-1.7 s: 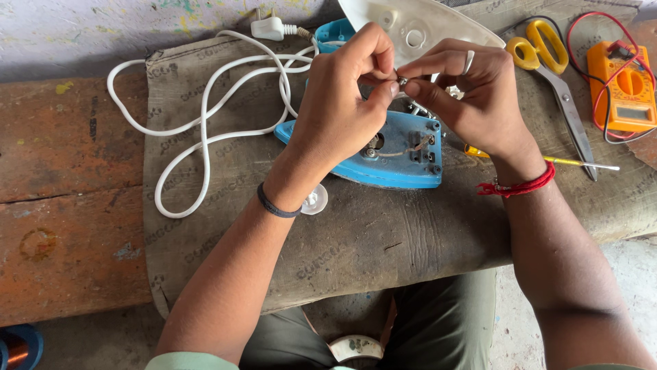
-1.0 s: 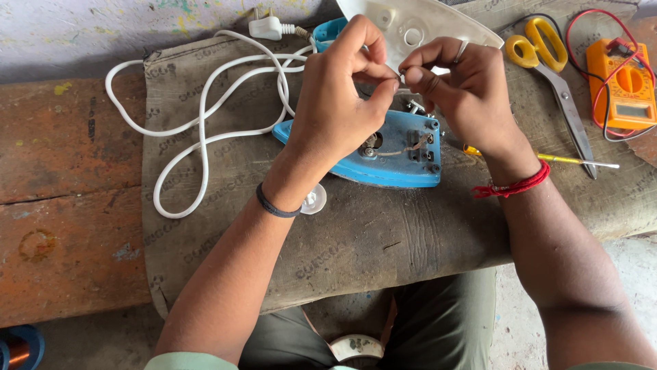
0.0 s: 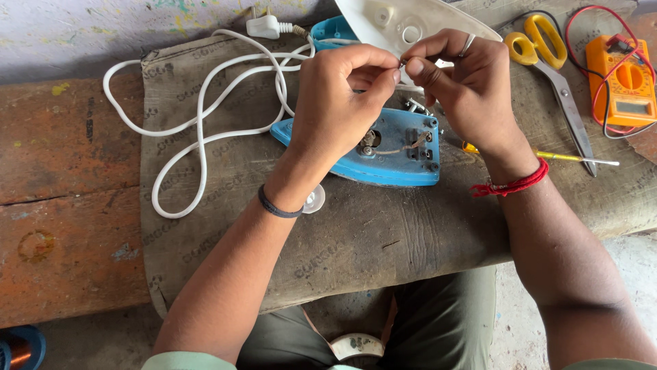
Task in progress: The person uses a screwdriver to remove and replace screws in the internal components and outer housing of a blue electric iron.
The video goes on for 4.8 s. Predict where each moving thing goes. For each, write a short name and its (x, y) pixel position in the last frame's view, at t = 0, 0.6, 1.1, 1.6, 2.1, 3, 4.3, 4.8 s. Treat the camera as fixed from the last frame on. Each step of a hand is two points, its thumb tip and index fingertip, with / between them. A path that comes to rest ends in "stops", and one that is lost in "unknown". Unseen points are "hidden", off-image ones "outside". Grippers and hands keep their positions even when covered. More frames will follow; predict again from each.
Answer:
left hand: (397, 70)/(398, 63) (396, 85)/(396, 87) (392, 68)/(400, 77) (396, 75)/(398, 75) (392, 69)/(399, 71) (388, 79)/(392, 69) (382, 56)/(390, 58) (394, 68)/(399, 77)

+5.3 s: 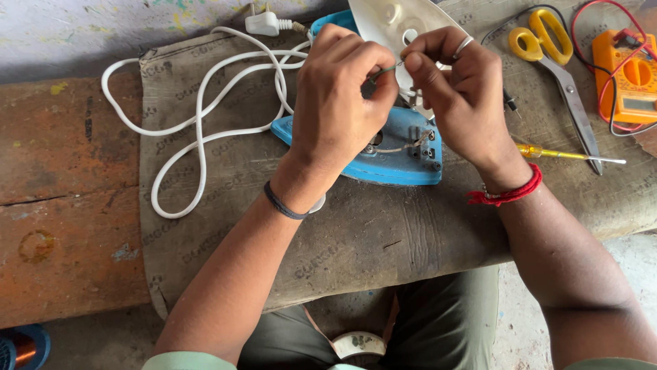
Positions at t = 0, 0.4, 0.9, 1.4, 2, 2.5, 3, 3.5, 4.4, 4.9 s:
white plastic iron cover: (410, 33) (410, 33) (410, 33) (410, 33) (410, 33) (410, 33) (410, 33) (422, 35) (416, 48) (416, 48)
left hand: (389, 67)/(387, 66) (396, 69)/(390, 67) (396, 67)/(378, 78) (392, 61)/(380, 70) (394, 63)/(390, 64) (385, 56)/(388, 49) (377, 46)/(376, 51) (385, 67)/(385, 71) (362, 123)/(352, 90) (366, 133)/(367, 99)
right hand: (409, 60)/(409, 57) (415, 56)/(411, 50) (402, 67)/(400, 64) (401, 70)/(401, 60) (407, 72)/(411, 68) (498, 68)/(503, 69) (452, 122)/(460, 93) (464, 57)/(482, 61) (402, 169)/(403, 157) (401, 137)/(395, 96)

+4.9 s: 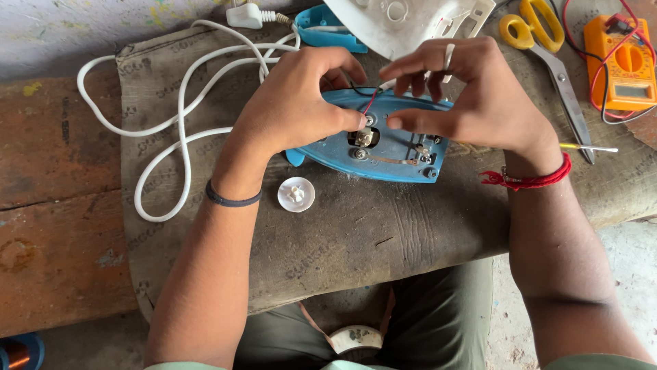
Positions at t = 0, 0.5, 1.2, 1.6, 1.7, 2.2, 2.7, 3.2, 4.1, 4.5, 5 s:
blue iron base with metal soleplate: (364, 139) (358, 138) (355, 136) (355, 137) (354, 139) (355, 140) (358, 139) (358, 141) (371, 143) (379, 138) (380, 139)
left hand: (357, 123)/(357, 87) (350, 78)/(357, 72) (380, 84)/(361, 56) (371, 122)/(361, 69) (369, 120)/(362, 80) (365, 106)/(360, 95) (363, 105)/(358, 93) (363, 107)/(357, 99) (375, 119)/(380, 93) (374, 95)/(376, 78) (374, 95)/(374, 83)
right hand: (392, 127)/(385, 83) (380, 117)/(376, 85) (383, 115)/(382, 91) (375, 101)/(373, 83) (376, 99)/(375, 79) (403, 127)/(402, 112) (409, 148)/(392, 129) (405, 109)/(400, 91) (413, 84)/(406, 86) (425, 82)/(414, 80) (425, 84)/(415, 79)

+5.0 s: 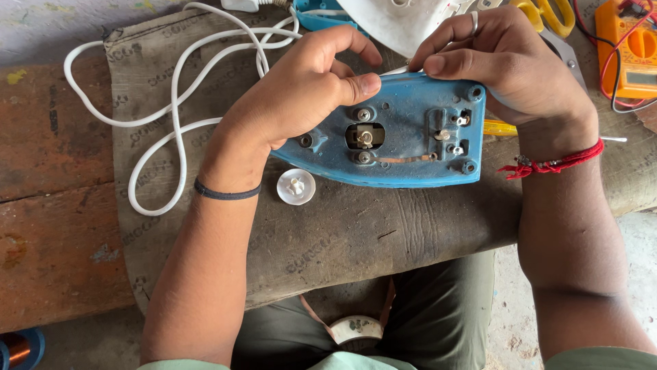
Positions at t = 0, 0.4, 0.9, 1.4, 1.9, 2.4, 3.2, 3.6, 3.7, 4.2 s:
blue iron base with metal soleplate: (384, 132) (383, 130) (383, 141) (411, 96) (405, 72) (416, 69) (412, 66) (433, 55) stops
left hand: (377, 82)/(377, 70) (380, 84)/(384, 73) (388, 104)/(388, 84) (366, 48)/(391, 41) (357, 31)/(383, 18) (373, 146)/(420, 23) (350, 99)/(440, 47) (414, 128)/(420, 9) (418, 129)/(416, 6) (429, 110)/(421, 8)
right hand: (431, 70)/(421, 65) (427, 73)/(420, 67) (413, 92)/(408, 76) (571, 36)/(434, 17) (446, 109)/(426, 2) (434, 99)/outside (463, 46)/outside (479, 72)/outside (477, 78)/outside (468, 79)/outside

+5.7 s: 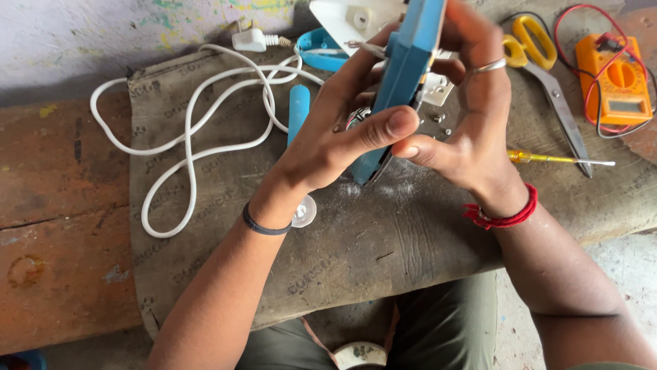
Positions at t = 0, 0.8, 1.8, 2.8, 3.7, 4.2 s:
blue iron base with metal soleplate: (400, 84) (400, 80) (414, 78) (392, 80) (392, 79) (384, 81)
left hand: (397, 123)/(400, 31) (414, 126)/(370, 25) (406, 150)/(374, 12) (383, 125)/(391, 24) (390, 127)/(392, 24) (389, 125)/(388, 22)
right hand: (395, 154)/(447, 12) (438, 110)/(432, 12) (428, 127)/(449, 4) (446, 60)/(455, 16) (443, 85)/(465, 11) (415, 128)/(427, 59)

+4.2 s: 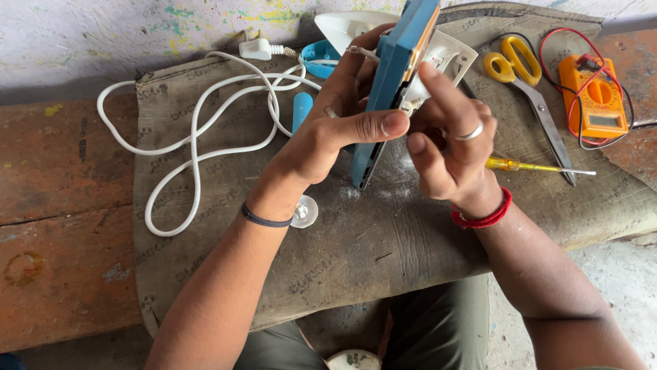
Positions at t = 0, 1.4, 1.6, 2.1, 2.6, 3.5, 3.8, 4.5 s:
blue iron base with metal soleplate: (390, 87) (371, 91) (326, 81) (372, 143) (361, 176) (340, 192) (337, 189) (332, 190)
yellow screwdriver: (527, 166) (527, 166) (527, 166) (527, 166) (482, 167) (518, 70) (495, 66) (486, 82)
left hand: (396, 126)/(393, 36) (360, 87)/(371, 46) (258, 16)/(297, 13) (356, 72)/(393, 87) (386, 115)/(397, 116) (360, 159)/(363, 127) (368, 148)/(361, 125) (369, 142)/(377, 122)
right hand: (417, 132)/(431, 69) (452, 89)/(485, 43) (518, 51)/(535, 28) (472, 75)/(472, 82) (477, 160)/(464, 138) outside/(577, 21) outside/(550, 28) (655, 46)/(556, 45)

